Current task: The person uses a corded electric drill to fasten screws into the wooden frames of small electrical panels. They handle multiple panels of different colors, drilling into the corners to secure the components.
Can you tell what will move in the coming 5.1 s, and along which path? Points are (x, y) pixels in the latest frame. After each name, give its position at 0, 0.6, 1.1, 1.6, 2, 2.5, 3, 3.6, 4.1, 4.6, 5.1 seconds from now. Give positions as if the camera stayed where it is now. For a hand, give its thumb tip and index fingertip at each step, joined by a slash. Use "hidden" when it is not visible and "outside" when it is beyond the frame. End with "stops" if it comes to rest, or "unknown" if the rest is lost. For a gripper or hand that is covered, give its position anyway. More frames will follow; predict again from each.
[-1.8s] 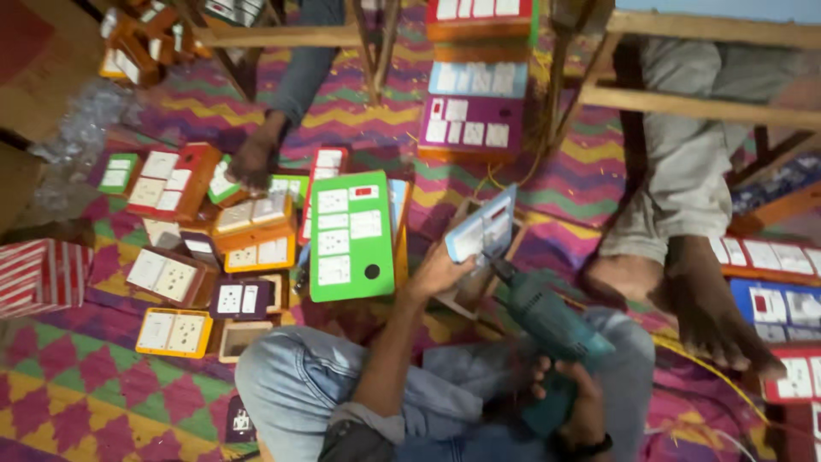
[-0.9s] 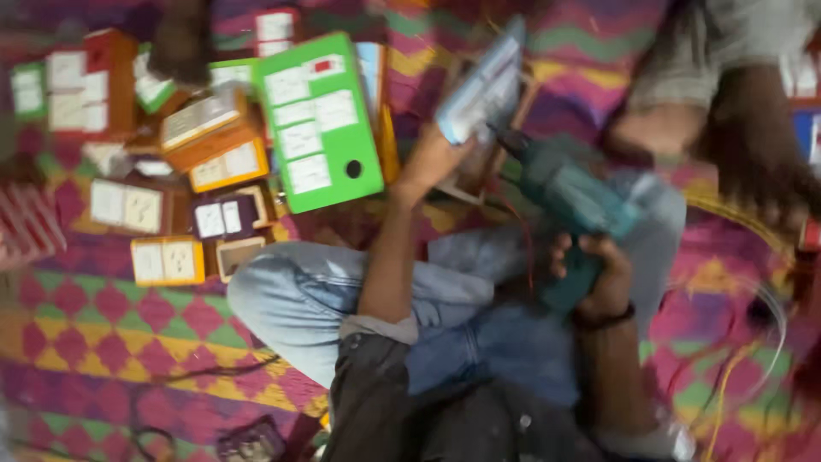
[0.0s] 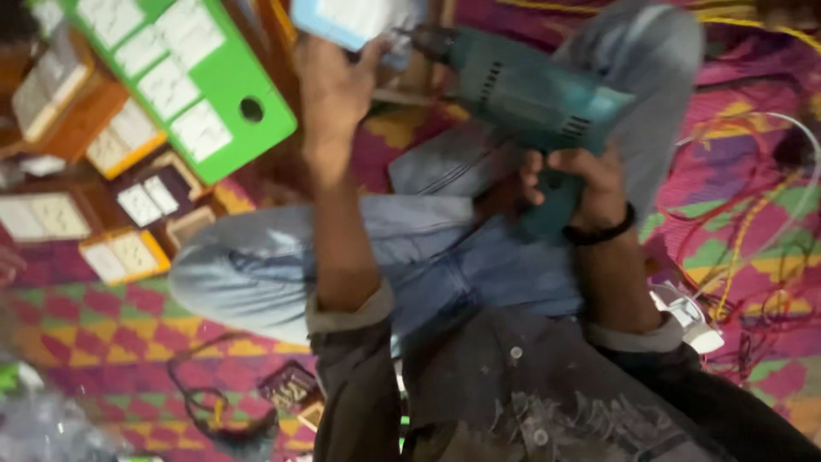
teal corded electric drill: (532, 103) (536, 96) (528, 92) (522, 98) (524, 97) (524, 78) (515, 84) (528, 65) (562, 19) (548, 19) (539, 11)
light blue switch panel: (353, 15) (385, 27) (384, 13) (389, 7) outside outside outside outside outside outside outside
left hand: (385, 37)/(358, 20) (375, 40)/(343, 21) (375, 35)/(349, 28) (378, 30)/(354, 19) (381, 25)/outside (377, 12)/outside (386, 16)/outside (392, 13)/outside (410, 14)/outside outside outside
right hand: (563, 159)/(541, 149) (570, 149)/(540, 114) (555, 155)/(537, 109) (541, 158)/(528, 121) (555, 150)/(533, 113) (542, 121)/(525, 102) (514, 131)/(514, 121) (540, 114)/(533, 102) (588, 74)/(559, 48) (568, 66)/(547, 72) (554, 63)/(546, 55)

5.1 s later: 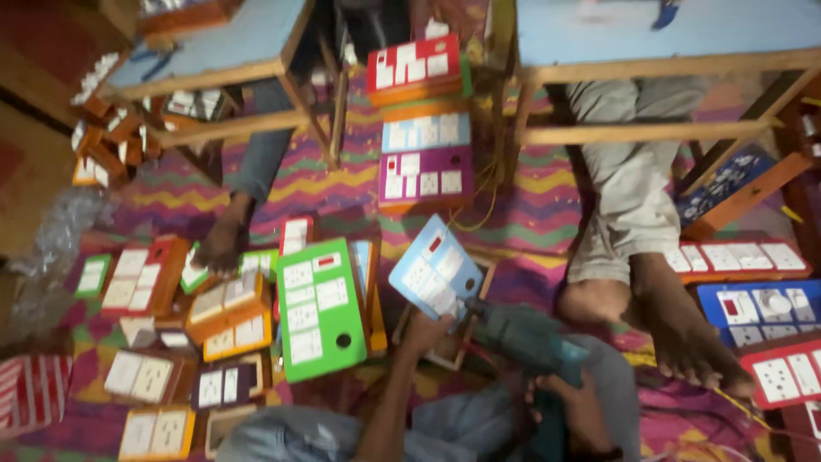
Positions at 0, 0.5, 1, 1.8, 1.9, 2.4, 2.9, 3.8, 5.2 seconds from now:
teal corded electric drill: (532, 344) (540, 358) (539, 355) (534, 376) (534, 380) (528, 373) (629, 436) (604, 422) (608, 410)
light blue switch panel: (436, 272) (438, 282) (440, 290) (449, 292) (449, 291) (445, 265) (408, 268) (437, 301) (446, 295)
left hand: (451, 313)/(447, 295) (451, 323)/(443, 297) (449, 321)/(446, 301) (449, 323)/(435, 304) (450, 323)/(438, 303) (449, 316)/(433, 289) (434, 299)/(418, 286) (398, 300)/(396, 298) (474, 329)/(422, 275)
right hand: (544, 379)/(538, 372) (555, 404)/(547, 386) (552, 397)/(542, 375) (549, 428)/(543, 400) (549, 428)/(543, 398) (541, 411)/(533, 388) outside/(627, 444) (639, 458)/(676, 429) (627, 431)/(655, 410)

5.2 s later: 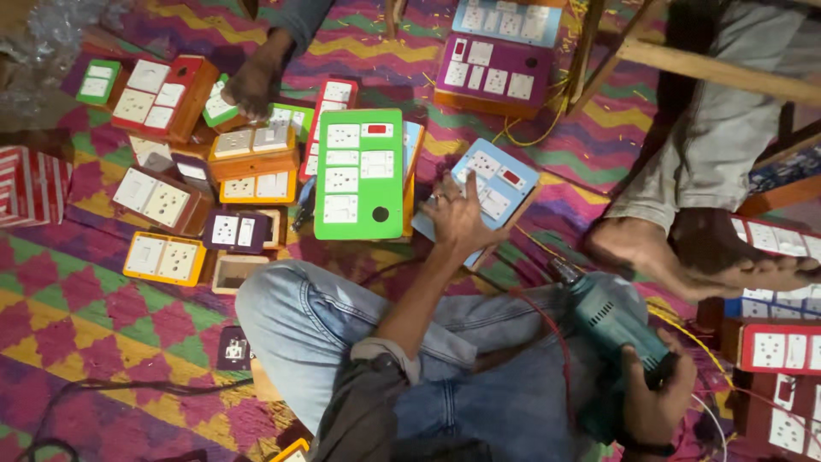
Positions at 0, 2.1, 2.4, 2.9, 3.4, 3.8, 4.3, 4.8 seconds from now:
teal corded electric drill: (616, 331) (578, 290) (609, 309) (622, 338) (621, 342) (631, 340) (636, 359) (636, 351)
light blue switch panel: (480, 199) (522, 6) (519, 18) stops
open wooden box frame: (491, 216) (512, 47) stops
large green switch panel: (359, 173) (359, 173) (359, 173) (366, 172) (460, 231) (481, 234) (487, 210) (501, 200)
open wooden box frame: hidden hidden hidden hidden (460, 271) (462, 257) (465, 240) (465, 240)
left hand: (505, 236)/(469, 170) (553, 15)/(559, 1) (502, 136)/(507, 115) (416, 181)/(343, 121) (494, 279)/(479, 197) (508, 260)/(485, 199) (489, 212)/(456, 181) (480, 211)/(474, 176)
right hand: (627, 351)/(660, 340) (607, 290)/(635, 287) (640, 321)/(673, 320) (602, 364)/(661, 359) (612, 380)/(631, 366) (623, 381)/(636, 360) (623, 395)/(633, 381) (630, 381)/(635, 374)

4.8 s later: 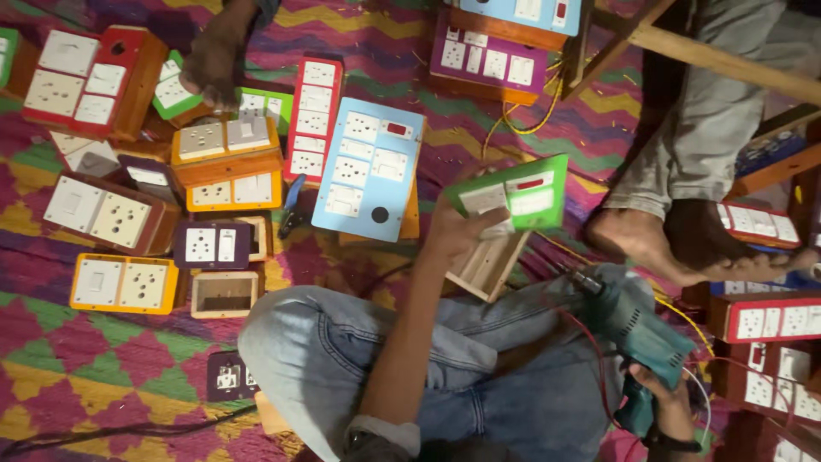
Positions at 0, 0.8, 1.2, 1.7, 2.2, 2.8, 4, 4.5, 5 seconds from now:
teal corded electric drill: (641, 336) (632, 322) (730, 325) (632, 307) (593, 301) (594, 296) (576, 299) (580, 309) (572, 306)
large green switch panel: (509, 196) (492, 206) (493, 217) (480, 210) (483, 211) (487, 214) (482, 213) (482, 218) (495, 218)
left hand: (504, 215)/(494, 176) (512, 191)/(520, 163) (527, 203)/(534, 178) (512, 181)/(515, 174) (516, 185)/(521, 174) (522, 189)/(525, 182) (516, 188)/(515, 181) (491, 195)/(505, 172) (506, 200)/(517, 174)
right hand: (638, 366)/(639, 357) (634, 349)/(635, 336) (697, 369)/(690, 340) (617, 372)/(604, 339) (579, 364)/(574, 324) (581, 351)/(571, 324) (559, 344)/(555, 323) (564, 363)/(560, 330) (560, 363)/(552, 334)

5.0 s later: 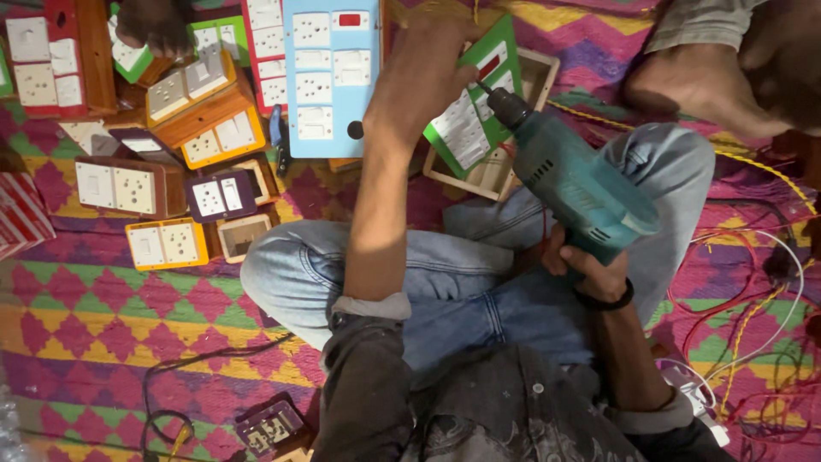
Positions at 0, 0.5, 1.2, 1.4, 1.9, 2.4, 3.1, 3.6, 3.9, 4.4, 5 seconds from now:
teal corded electric drill: (580, 184) (574, 191) (588, 204) (578, 199) (613, 184) (594, 190) (588, 192) (590, 192) (586, 187) (636, 177) (620, 175)
left hand: (474, 72)/(480, 33) (473, 74)/(479, 41) (481, 80)/(493, 50) (481, 72)/(487, 49) (476, 46)/(478, 50) (479, 39)/(495, 73) (473, 41)/(481, 76) (468, 83)/(476, 71) (478, 76)/(493, 66) (499, 60)/(514, 61) (498, 28)/(516, 49)
right hand: (566, 250)/(558, 220) (561, 248)/(557, 228) (571, 264)/(575, 244) (565, 260)/(573, 243) (607, 253)/(591, 238) (590, 258)/(578, 226) (580, 259)/(574, 230) (581, 258)/(572, 236) (581, 251)/(570, 240) (628, 245)/(602, 209) (619, 244)/(601, 226)

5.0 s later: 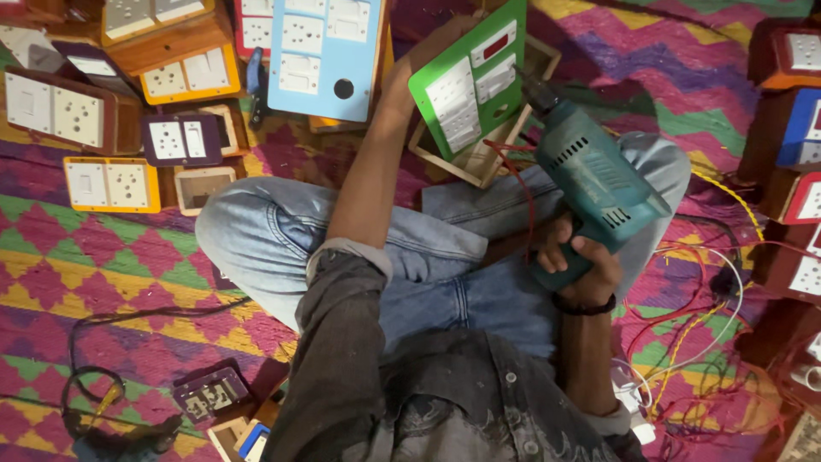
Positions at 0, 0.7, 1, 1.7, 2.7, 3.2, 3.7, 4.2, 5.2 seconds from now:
teal corded electric drill: (594, 176) (594, 176) (595, 175) (594, 178) (588, 189) (566, 191) (567, 186) (562, 191) (590, 185)
large green switch panel: (471, 80) (471, 78) (471, 78) (470, 77) (465, 82) (467, 85) (467, 88) (465, 88) (477, 107)
left hand: (498, 4)/(513, 31) (494, 11)/(507, 29) (495, 11)/(507, 33) (495, 12)/(507, 35) (470, 10)/(493, 31) (455, 16)/(477, 32) (448, 20)/(457, 28) (462, 26)/(468, 42) (448, 64)/(464, 68)
right hand: (583, 243)/(568, 224) (581, 243)/(567, 227) (582, 242)/(567, 225) (580, 242)/(565, 227) (574, 256)/(560, 228) (557, 259)/(552, 223) (555, 254)/(553, 221) (549, 256)/(550, 222) (592, 264)/(570, 246)

